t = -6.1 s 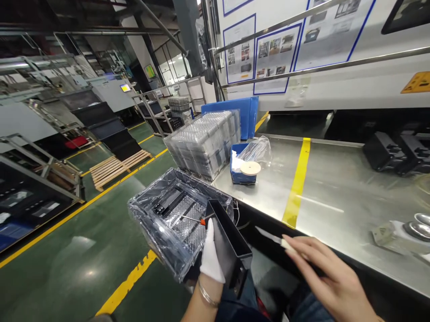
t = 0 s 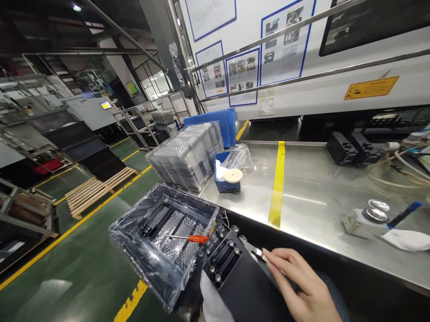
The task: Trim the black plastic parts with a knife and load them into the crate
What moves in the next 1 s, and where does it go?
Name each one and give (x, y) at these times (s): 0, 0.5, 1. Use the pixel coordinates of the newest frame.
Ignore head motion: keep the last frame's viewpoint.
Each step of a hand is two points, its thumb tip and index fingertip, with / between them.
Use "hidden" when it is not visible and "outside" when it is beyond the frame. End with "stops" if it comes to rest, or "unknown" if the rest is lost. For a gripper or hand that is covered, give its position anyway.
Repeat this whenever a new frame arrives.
small trimming knife: (258, 253) (258, 250) (267, 244)
right hand: (274, 268)/(261, 258) (274, 264)/(260, 253) (279, 260)/(267, 247)

